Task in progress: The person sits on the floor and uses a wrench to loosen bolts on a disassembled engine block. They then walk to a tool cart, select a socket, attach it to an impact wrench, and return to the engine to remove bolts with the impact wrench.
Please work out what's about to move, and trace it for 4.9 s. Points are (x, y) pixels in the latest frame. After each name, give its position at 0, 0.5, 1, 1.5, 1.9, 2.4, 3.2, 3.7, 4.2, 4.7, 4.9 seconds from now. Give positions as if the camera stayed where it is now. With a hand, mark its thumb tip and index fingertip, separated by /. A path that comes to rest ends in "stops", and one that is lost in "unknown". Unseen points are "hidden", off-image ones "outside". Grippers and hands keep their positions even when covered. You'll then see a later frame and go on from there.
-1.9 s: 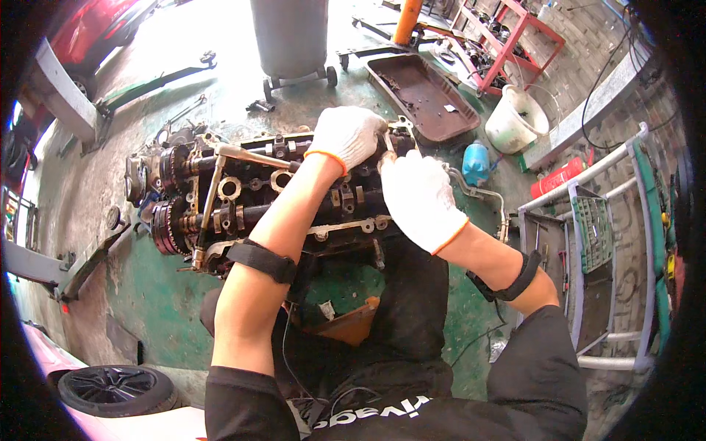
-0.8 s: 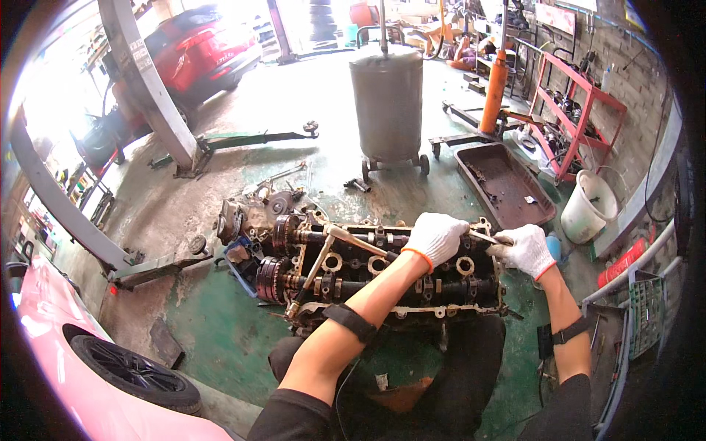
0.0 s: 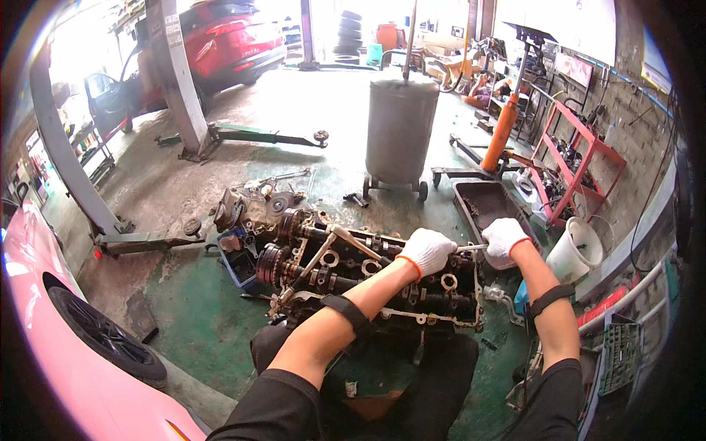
silver combination wrench: (479, 247) (472, 240) (463, 234) (470, 251) (469, 270) (455, 263) (472, 273) (469, 244) (486, 250) (471, 277) (470, 278)
right hand: (492, 246)/(492, 243) (478, 224)/(482, 225) (460, 210)/(463, 211) (477, 257)/(482, 254) (473, 285)/(476, 271) (448, 275)/(458, 275) (480, 285)/(481, 276) (478, 227)/(480, 232) (500, 247)/(497, 249) (486, 287)/(480, 282) (483, 290)/(478, 283)

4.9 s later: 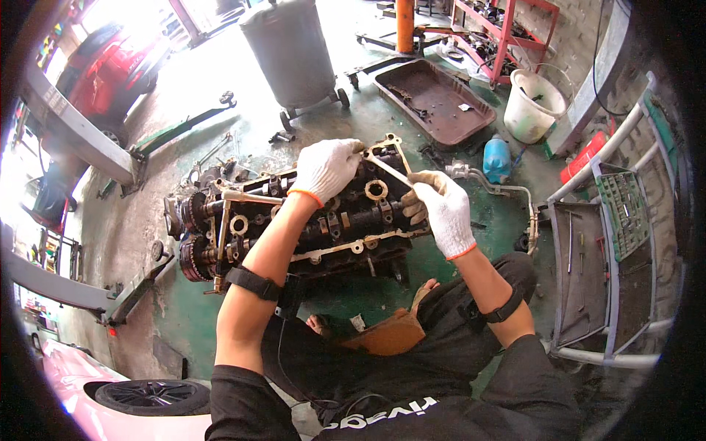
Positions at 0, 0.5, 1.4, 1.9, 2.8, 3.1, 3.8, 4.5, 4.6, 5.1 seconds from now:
silver combination wrench: (399, 176) (401, 174) (397, 179) (390, 178) (392, 132) (380, 127) (419, 149) (392, 165) (390, 165) (367, 165)
left hand: (360, 155)/(360, 145) (355, 142)/(347, 139) (353, 130)/(350, 136) (317, 243)/(314, 240) (288, 235)/(280, 226) (285, 241)/(279, 228) (284, 250)/(277, 233) (283, 243)/(273, 228) (284, 243)/(273, 227) (288, 246)/(277, 231)
right hand: (420, 184)/(413, 177) (420, 183)/(407, 177) (418, 189)/(405, 183) (409, 189)/(399, 185) (404, 122)/(397, 123) (382, 117)/(378, 116) (433, 160)/(427, 145) (403, 179)/(393, 160) (404, 181)/(390, 162) (365, 187)/(371, 169)

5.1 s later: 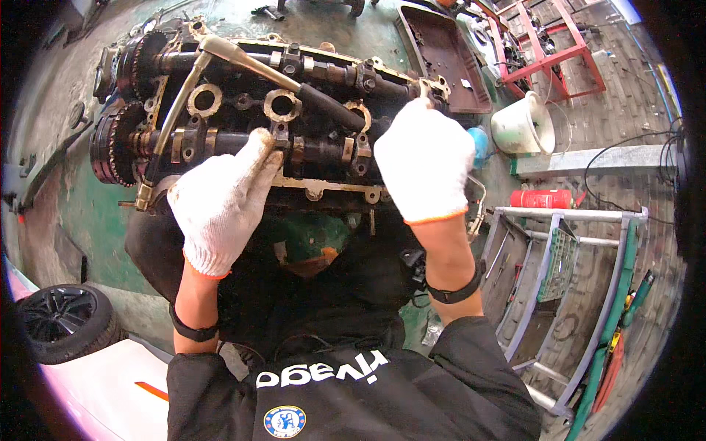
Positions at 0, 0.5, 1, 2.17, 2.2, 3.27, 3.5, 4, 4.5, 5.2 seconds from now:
silver combination wrench: (425, 101) (448, 110) (448, 119) (447, 119) (449, 117) (380, 50) (395, 106) (453, 113) (421, 50) (476, 88)
right hand: (408, 124)/(424, 108) (451, 120)/(451, 109) (462, 128)/(454, 119) (458, 129)/(448, 114) (462, 129)/(453, 114) (373, 45)/(381, 44) (385, 117)/(395, 108) (475, 114)/(467, 117) (410, 28)/(409, 37) (487, 81)/(476, 80)

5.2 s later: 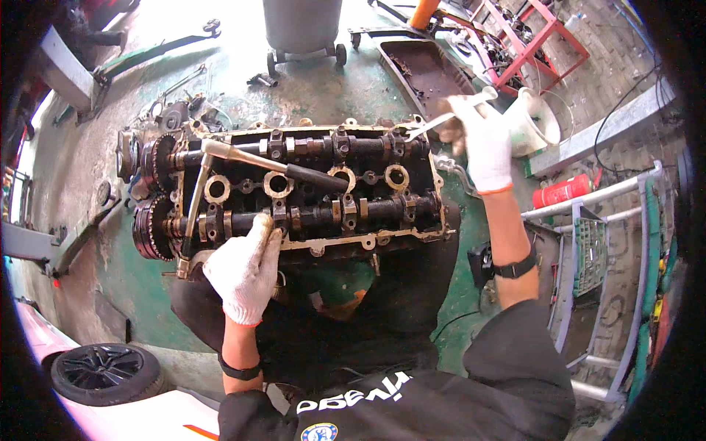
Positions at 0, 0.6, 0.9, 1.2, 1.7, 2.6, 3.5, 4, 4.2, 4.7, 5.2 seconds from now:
silver combination wrench: (447, 117) (435, 145) (434, 145) (432, 141) (420, 117) (351, 99) (431, 135) (416, 114) (403, 102) (357, 93) (359, 153)
right hand: (454, 107)/(445, 109) (459, 149)/(449, 144) (459, 150)/(446, 144) (452, 143)/(438, 138) (429, 104)/(418, 108) (345, 105)/(356, 102) (455, 119)/(432, 131) (417, 93)/(418, 103) (390, 80)/(394, 92) (334, 79)/(343, 81) (331, 157)/(321, 134)

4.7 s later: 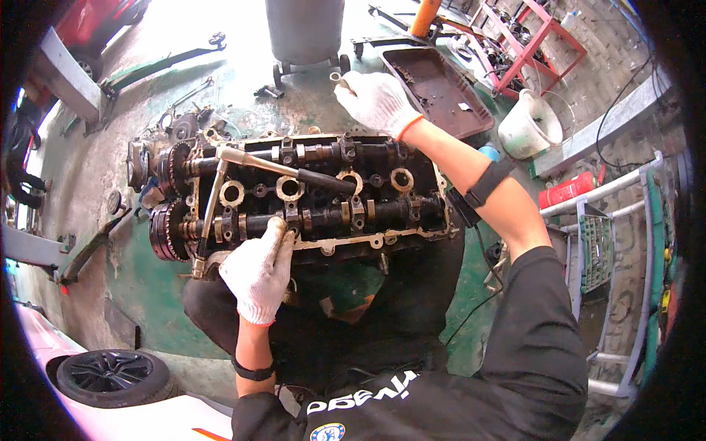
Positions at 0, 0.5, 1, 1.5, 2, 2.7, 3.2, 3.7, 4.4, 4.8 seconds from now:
silver combination wrench: (362, 101) (365, 157) (422, 145) (416, 110) (375, 156) (398, 100) (430, 135) (408, 130) (402, 133) (409, 119)
left hand: (289, 235)/(280, 217) (288, 235)/(280, 218) (288, 234)/(279, 217) (285, 233)/(277, 216) (281, 235)/(277, 219) (289, 235)/(280, 219) (291, 235)/(281, 219) (290, 235)/(281, 220) (299, 239)/(289, 228) (286, 241)/(274, 222)
right hand: (339, 89)/(348, 90) (339, 162)/(329, 141) (450, 157)/(434, 150) (404, 84)/(402, 87) (356, 154)/(356, 138) (390, 98)/(388, 101) (447, 133)/(432, 125) (398, 136)/(417, 131) (397, 138)/(406, 136) (411, 121)/(410, 111)

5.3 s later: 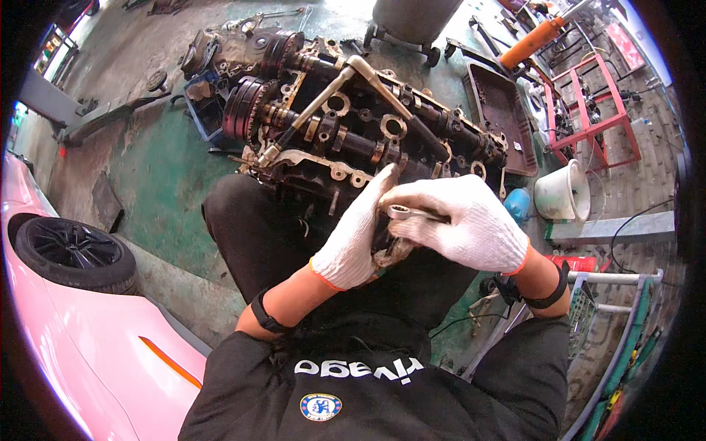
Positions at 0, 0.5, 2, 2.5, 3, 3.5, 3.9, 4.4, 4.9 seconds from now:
silver combination wrench: (425, 215) (516, 133) (469, 165) (482, 114) (423, 97) (497, 134) (495, 151) (504, 171) (501, 181)
left hand: (386, 168)/(420, 190) (417, 143)/(409, 131) (410, 125)/(401, 116) (410, 125)/(402, 123) (406, 131)/(402, 126) (406, 128)/(403, 117) (428, 132)/(424, 109) (424, 135)/(433, 120) (443, 134)/(429, 120)
right hand: (401, 230)/(391, 208) (537, 128)/(518, 127) (472, 186)/(477, 163) (497, 106)/(489, 100) (432, 97)/(422, 86) (519, 149)/(535, 142) (521, 142)/(524, 129) (527, 165)/(525, 153) (525, 172)/(522, 161)

